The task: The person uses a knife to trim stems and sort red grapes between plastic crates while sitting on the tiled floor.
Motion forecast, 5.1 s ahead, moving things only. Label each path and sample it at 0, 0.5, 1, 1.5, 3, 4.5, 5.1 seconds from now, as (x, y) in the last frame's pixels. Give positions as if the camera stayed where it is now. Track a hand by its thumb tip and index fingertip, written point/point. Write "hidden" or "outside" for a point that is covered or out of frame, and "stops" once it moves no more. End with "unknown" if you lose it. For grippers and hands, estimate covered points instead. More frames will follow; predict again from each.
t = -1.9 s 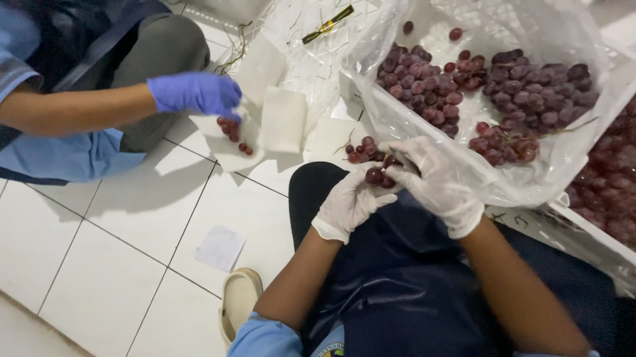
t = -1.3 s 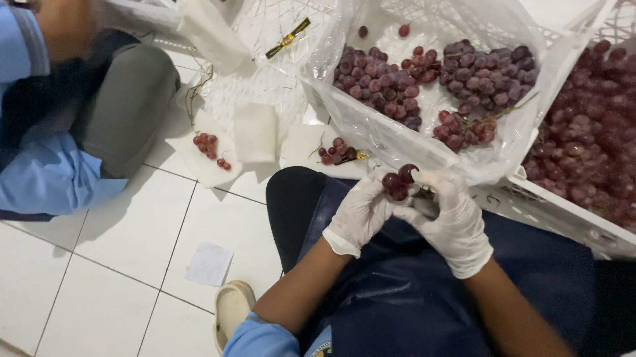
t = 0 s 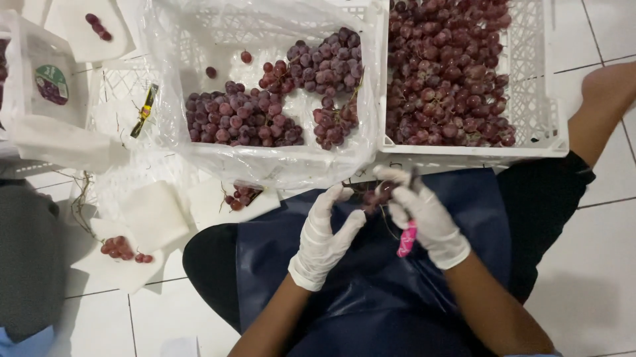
knife with pink handle: (410, 217) (428, 207) hidden hidden (496, 89) (411, 203) (368, 163)
small grape sprig with long branching stem: (378, 196) (389, 199) (394, 202) (384, 201) (375, 198) stops
small bunch of red grapes: (335, 123) (335, 123) (335, 123) (335, 123) (335, 123) (326, 136) (316, 147)
left hand: (364, 216)/(341, 186) (370, 211)/(358, 189) (398, 205)/(392, 187) (384, 203)/(379, 177) (341, 211)/(342, 195) (309, 162)/(324, 147) (314, 173)/(313, 168)
right hand: (393, 192)/(379, 177) (413, 190)/(403, 170) (386, 210)/(388, 182) (465, 147)/(463, 130) (476, 66)/(468, 49) (404, 176)/(389, 162) (366, 175)/(360, 158)

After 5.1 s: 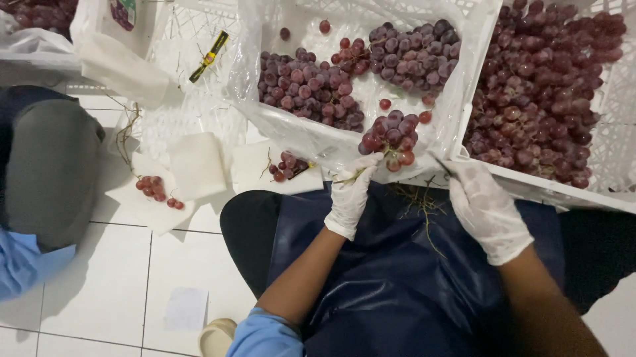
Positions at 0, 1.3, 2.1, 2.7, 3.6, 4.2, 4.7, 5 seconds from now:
knife with pink handle: (446, 169) (410, 186) (405, 178) (416, 182) (478, 198) (475, 213) (497, 199) (557, 128)
small bunch of red grapes: (392, 139) (380, 138) (379, 134) stops
left hand: (380, 164)/(380, 159) (376, 165)/(374, 154) (397, 149)/(379, 144) (376, 186)/(376, 175) (453, 214)/(430, 182) (435, 190)/(433, 179) (459, 188)/(458, 172) (363, 147)/(362, 128)
right hand: (440, 180)/(438, 162) (400, 175)/(397, 166) (407, 186)/(401, 170) (413, 192)/(413, 178) (460, 190)/(463, 186) (450, 216)/(457, 191) (481, 195)/(476, 183) (541, 120)/(544, 112)

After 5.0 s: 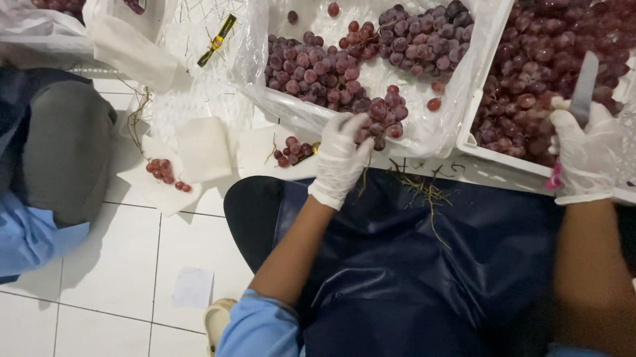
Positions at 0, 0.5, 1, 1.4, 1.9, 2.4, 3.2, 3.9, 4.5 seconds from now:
knife with pink handle: (574, 119) (481, 151) (437, 185) (395, 166) (393, 146) (418, 166) (397, 157) (406, 159) (396, 144)
left hand: (368, 135)/(368, 116) (373, 140)/(372, 120) (371, 136)/(356, 117) (374, 135)/(364, 133) (371, 132)/(367, 133) (367, 132)/(367, 134) (379, 133)/(373, 133) (385, 137)/(377, 130) (397, 144)/(387, 138)
right hand: (558, 110)/(561, 102) (467, 155)/(463, 150) (430, 174)/(427, 160) (402, 184)/(398, 160) (412, 174)/(402, 147) (426, 192)/(417, 164) (396, 182)/(390, 160) (411, 172)/(410, 155) (419, 170)/(423, 154)

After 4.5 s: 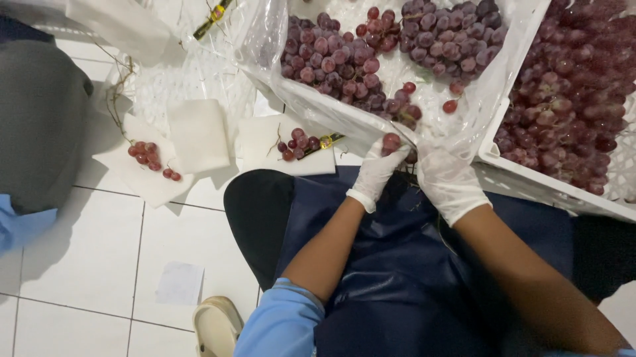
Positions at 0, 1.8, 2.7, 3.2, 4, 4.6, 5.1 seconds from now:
knife with pink handle: (408, 142) outside (550, 165) (437, 160) (444, 159) (426, 157) (441, 151)
small bunch of red grapes: (401, 113) (421, 108) (415, 105) (400, 114) stops
left hand: (413, 143)/(401, 135) (428, 87)/(440, 56) (405, 112)/(396, 109) (400, 141)/(390, 133) (387, 147)/(385, 137) (408, 135)/(388, 120) (403, 137)/(386, 126)
right hand: (430, 171)/(435, 154) (607, 150)/(613, 136) (531, 172)/(520, 154) (434, 170)/(430, 146) (435, 164)/(437, 145) (418, 149)/(411, 154) (445, 168)/(449, 152)

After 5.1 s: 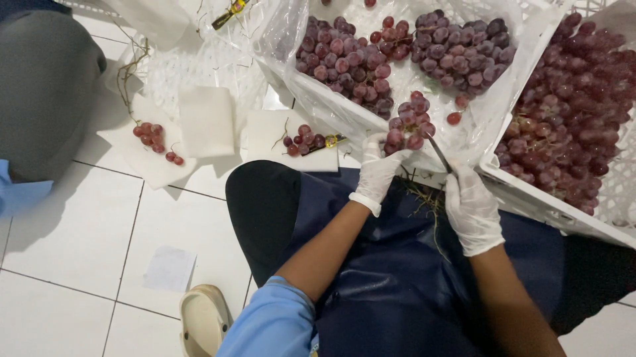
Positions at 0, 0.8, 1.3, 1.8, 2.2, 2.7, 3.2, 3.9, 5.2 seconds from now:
knife with pink handle: (443, 161) (429, 173) (413, 180) (419, 173) (423, 174) (425, 177) (423, 173) (422, 164) (601, 145)
small bunch of red grapes: (409, 124) (411, 121) (412, 127) (415, 125) (422, 126) (424, 129) (421, 130) (422, 132) (418, 127)
left hand: (408, 144)/(392, 133) (405, 146)/(395, 138) (400, 164)/(401, 154) (408, 163)/(405, 150) (411, 169)/(415, 138) (419, 167)/(404, 146) (416, 166)/(404, 146) (415, 170)/(403, 148) (405, 166)/(396, 139)
right hand: (447, 178)/(451, 162) (430, 194)/(431, 173) (416, 199)/(417, 176) (419, 190)/(422, 169) (425, 200)/(431, 189) (424, 199)/(424, 187) (425, 202)/(428, 189) (416, 186)/(424, 175) (583, 132)/(579, 121)

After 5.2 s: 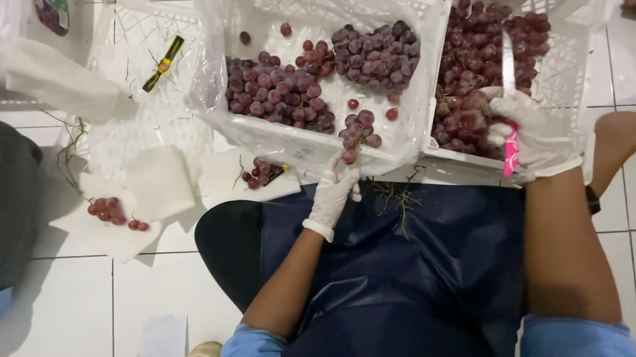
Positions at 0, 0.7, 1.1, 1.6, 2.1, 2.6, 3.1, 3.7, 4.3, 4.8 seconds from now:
knife with pink handle: (510, 109) (388, 164) (385, 170) (383, 168) (371, 164) (369, 164) (366, 164) (371, 167) (377, 143) (495, 109)
left hand: (358, 172)/(344, 149) (358, 175)/(348, 154) (357, 169)/(343, 153) (357, 152)/(349, 139) (355, 156)/(350, 147) (362, 155)/(347, 147) (361, 156)/(349, 149) (353, 162)/(340, 152) (366, 141)/(354, 130) (451, 98)/(467, 68)
right hand: (492, 102)/(486, 93) (393, 178)/(395, 163) (387, 171)/(388, 179) (382, 179)/(387, 172) (369, 181)/(380, 174) (366, 181)/(382, 179) (365, 169)/(383, 178) (371, 177)/(380, 179) (363, 140)/(364, 115) (498, 91)/(493, 87)

